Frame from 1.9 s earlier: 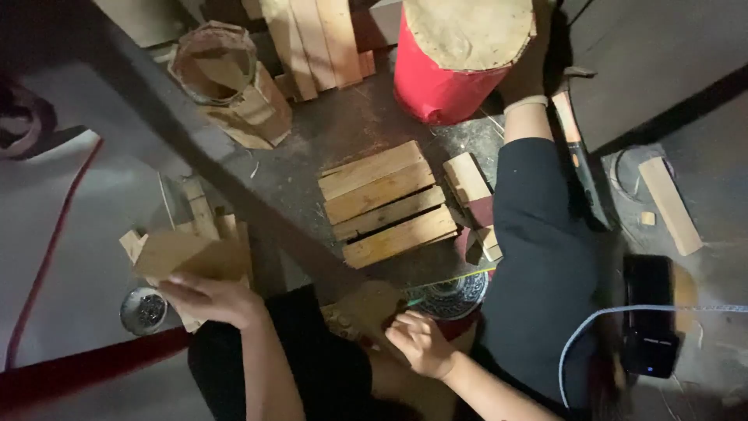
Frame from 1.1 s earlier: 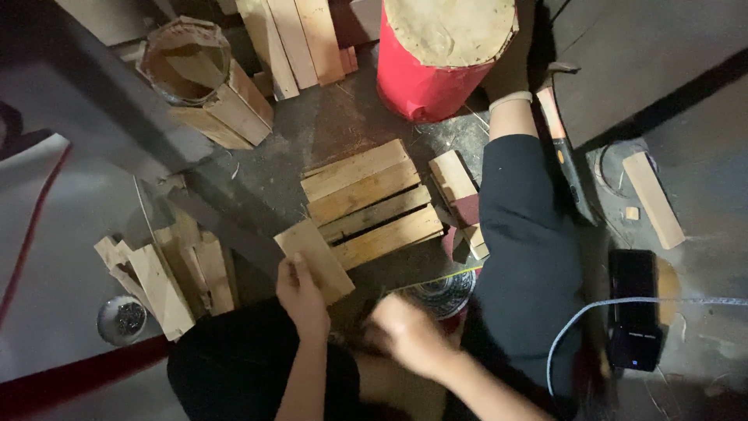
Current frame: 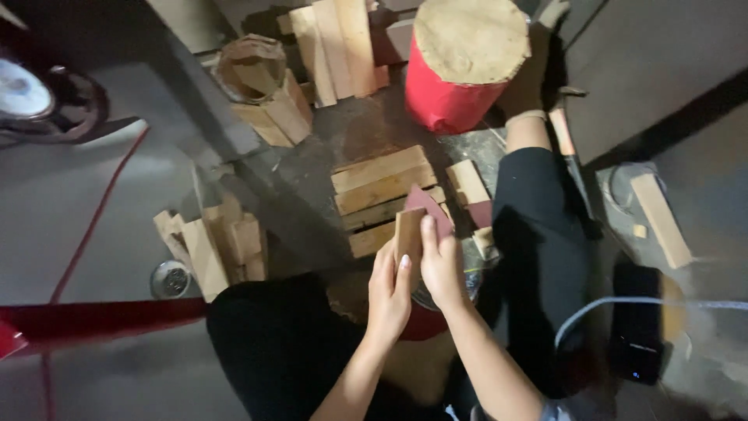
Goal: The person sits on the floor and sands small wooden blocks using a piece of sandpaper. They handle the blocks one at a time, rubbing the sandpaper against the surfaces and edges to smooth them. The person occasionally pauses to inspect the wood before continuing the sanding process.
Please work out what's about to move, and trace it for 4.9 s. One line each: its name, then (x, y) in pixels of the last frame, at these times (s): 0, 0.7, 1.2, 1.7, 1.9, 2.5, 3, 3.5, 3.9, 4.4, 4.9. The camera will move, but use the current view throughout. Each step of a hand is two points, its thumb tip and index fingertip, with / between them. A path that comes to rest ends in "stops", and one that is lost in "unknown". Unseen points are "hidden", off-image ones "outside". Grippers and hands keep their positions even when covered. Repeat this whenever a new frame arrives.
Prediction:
wide brown wooden block: (408, 243) (260, 242) stops
long pale wooden block: (205, 258) (195, 245) (202, 244) (392, 252) (406, 259) (396, 250) (399, 260) (397, 258) (387, 251) (380, 249) (374, 247)
maroon sandpaper piece: (428, 213) (443, 275) (438, 275) (449, 200) (420, 229) (411, 241) (430, 236) (428, 236) (430, 237) (422, 237) (420, 242)
left hand: (407, 255)/(403, 229) (226, 232)/(198, 237) (223, 267)/(178, 257) (378, 262)/(399, 256) (393, 269)/(410, 257) (391, 272)/(400, 253) (410, 290)/(384, 262) (392, 278)/(393, 249) (384, 269)/(377, 256) (378, 263)/(372, 250) (370, 261)/(363, 248)
right hand: (428, 221)/(418, 235) (442, 283)/(436, 258) (437, 284)/(430, 261) (445, 209)/(446, 179) (416, 237)/(414, 208) (410, 258)/(407, 228) (441, 233)/(437, 214) (426, 230)/(413, 221) (433, 229)/(417, 236) (413, 232)/(401, 218) (420, 245)/(408, 233)

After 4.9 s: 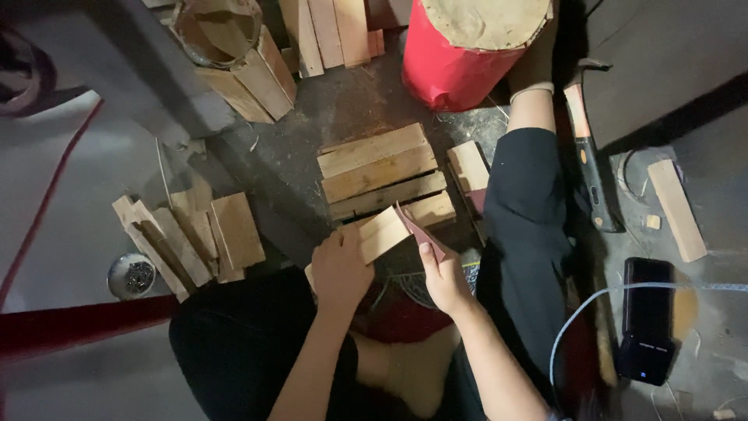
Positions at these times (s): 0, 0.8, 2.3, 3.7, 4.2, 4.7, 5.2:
long pale wooden block: (368, 243) (372, 245) (379, 251) (373, 253) (369, 249) (383, 259) (389, 265)
maroon sandpaper piece: (421, 234) (425, 236) (430, 237) (425, 245) (441, 235) (428, 241) (436, 229)
left hand: (362, 254)/(355, 239) (366, 255)/(362, 245) (374, 260)/(370, 249) (365, 264)/(361, 255) (359, 260)/(356, 242) (374, 254)/(370, 260) (378, 257)/(376, 264)
right hand: (420, 238)/(406, 223) (421, 237)/(402, 217) (427, 239)/(412, 213) (421, 243)/(398, 227) (454, 237)/(444, 219) (424, 236)/(407, 219) (448, 226)/(436, 215)

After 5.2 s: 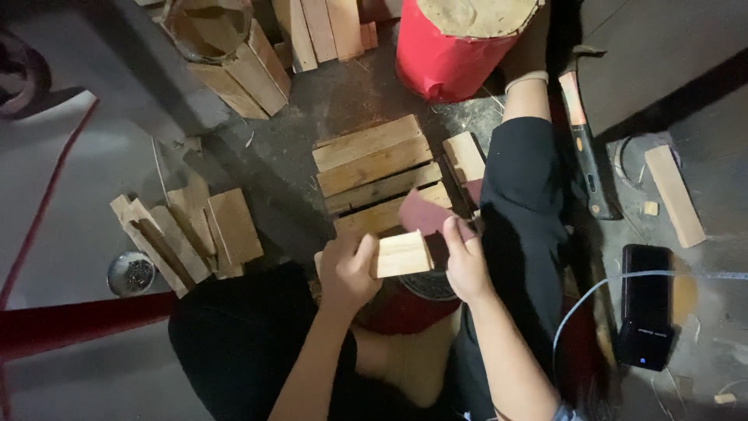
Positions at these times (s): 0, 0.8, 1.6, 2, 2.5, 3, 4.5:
long pale wooden block: (386, 256) (379, 256) (374, 234) (402, 238) (404, 241) (392, 237) (394, 245)
maroon sandpaper piece: (432, 219) (436, 221) (430, 227) (438, 216) (442, 223) (458, 215) (437, 219)
left hand: (375, 248)/(373, 255) (372, 250)/(367, 251) (368, 252)/(355, 232) (411, 271)/(383, 232) (418, 275)/(384, 233) (405, 270)/(376, 235) (394, 279)/(383, 235)
right hand: (443, 215)/(432, 204) (445, 219)/(416, 207) (440, 234)/(431, 201) (444, 230)/(437, 217) (441, 227)/(436, 201) (465, 216)/(455, 185) (433, 228)/(414, 213)

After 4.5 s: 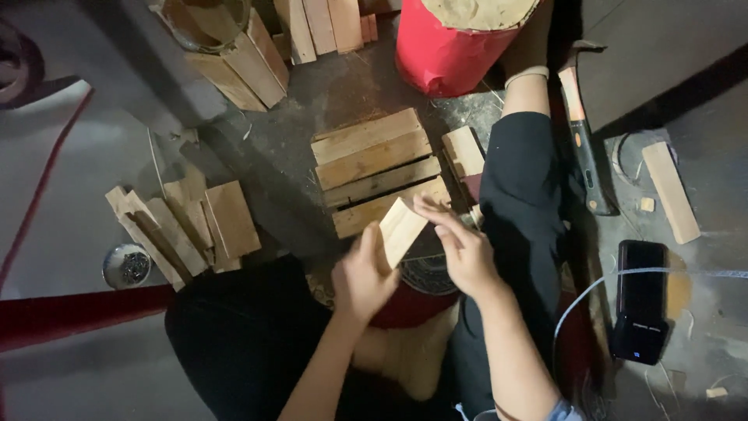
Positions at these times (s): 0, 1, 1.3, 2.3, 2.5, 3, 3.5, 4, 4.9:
long pale wooden block: (392, 239) (365, 236) (351, 233) (372, 236) (371, 236) (367, 234) (372, 232) (411, 252) (368, 231)
maroon sandpaper piece: (435, 213) (431, 227) (426, 230) (424, 227) (424, 225) (424, 227) (435, 229) (432, 229) (443, 228)
left hand: (391, 273)/(380, 229) (356, 255)/(357, 212) (346, 253)/(350, 210) (359, 254)/(363, 220) (357, 254)/(363, 234) (353, 257)/(354, 231) (358, 247)/(360, 213) (397, 269)/(398, 237) (363, 256)/(364, 241)
right hand: (430, 222)/(412, 207) (431, 236)/(411, 226) (440, 233)/(419, 223) (418, 228)/(407, 207) (419, 231)/(402, 208) (418, 235)/(400, 210) (445, 221)/(439, 210) (449, 207)/(434, 192) (456, 218)/(435, 201)

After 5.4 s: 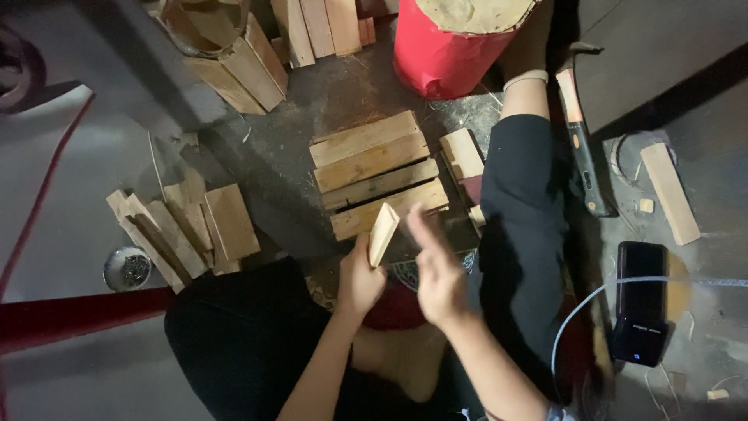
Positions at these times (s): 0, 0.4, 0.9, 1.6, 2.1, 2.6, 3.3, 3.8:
long pale wooden block: (381, 237) (406, 251) (406, 249) (401, 250) (401, 248) (398, 257) (380, 247) (381, 252)
maroon sandpaper piece: (423, 235) (432, 233) (424, 220) (426, 225) (428, 223) (428, 219) (443, 236) (412, 237)
left hand: (376, 266)/(374, 238) (407, 284)/(402, 256) (413, 277)/(392, 261) (412, 277)/(390, 264) (411, 276)/(389, 262) (393, 264)/(389, 259) (370, 267)/(369, 231) (367, 272)/(372, 245)
right hand: (422, 246)/(408, 215) (449, 218)/(444, 204) (444, 214)/(429, 205) (445, 210)/(433, 189) (431, 235)/(431, 206) (425, 232)/(414, 197) (479, 234)/(464, 227) (434, 245)/(426, 273)

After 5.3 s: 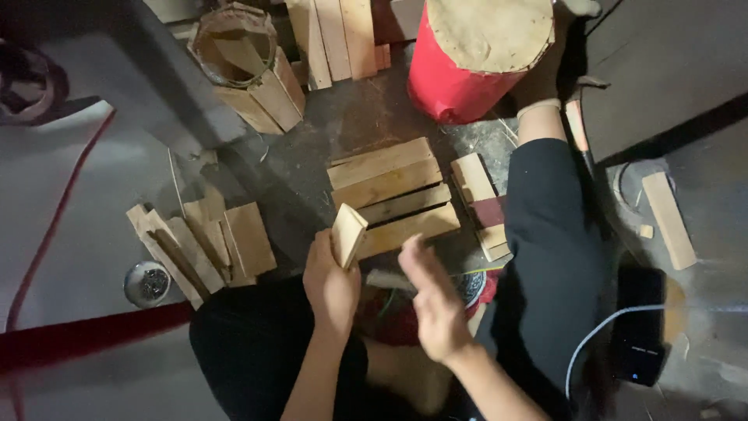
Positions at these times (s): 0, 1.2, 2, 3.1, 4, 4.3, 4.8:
long pale wooden block: (346, 240) (413, 277) (408, 256) (393, 253) (382, 233) (390, 223) (389, 225)
maroon sandpaper piece: (417, 262) (439, 237) (441, 239) (438, 245) (448, 233) (456, 227) (460, 228)
left hand: (346, 256)/(336, 233) (419, 259)/(409, 252) (411, 260)/(396, 265) (387, 254)/(379, 227) (409, 239)/(399, 191) (422, 232)/(416, 196) (422, 232)/(414, 203)
right hand: (420, 294)/(404, 252) (445, 237)/(438, 221) (440, 240)/(431, 226) (435, 254)/(433, 233) (434, 236)/(450, 215) (445, 223)/(459, 211) (447, 224)/(466, 204)

